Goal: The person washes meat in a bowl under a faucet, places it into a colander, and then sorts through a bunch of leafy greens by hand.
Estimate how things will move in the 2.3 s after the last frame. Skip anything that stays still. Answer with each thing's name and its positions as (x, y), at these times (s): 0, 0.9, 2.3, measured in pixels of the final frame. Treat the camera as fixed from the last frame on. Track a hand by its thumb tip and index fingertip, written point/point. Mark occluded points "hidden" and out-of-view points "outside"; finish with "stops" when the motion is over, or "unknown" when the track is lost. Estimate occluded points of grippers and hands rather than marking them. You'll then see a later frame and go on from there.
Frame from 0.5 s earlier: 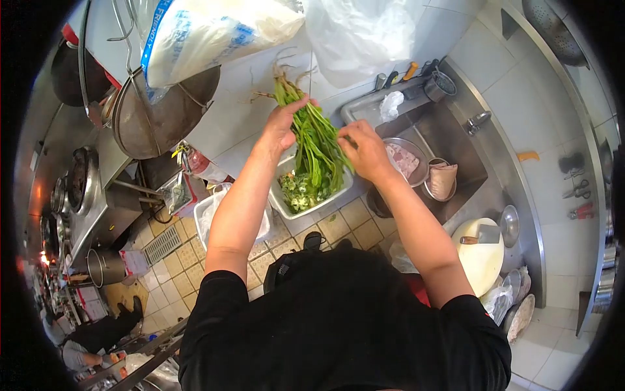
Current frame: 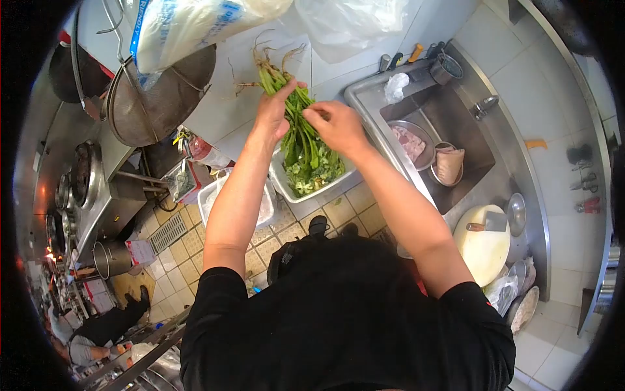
bunch of leafy greens with roots: (299, 125) (304, 136) (345, 150)
left hand: (295, 80)/(297, 81) (308, 97)/(308, 97) (365, 106)/(369, 117)
right hand: (313, 115)/(317, 108) (344, 87)/(347, 91) (353, 136)/(347, 122)

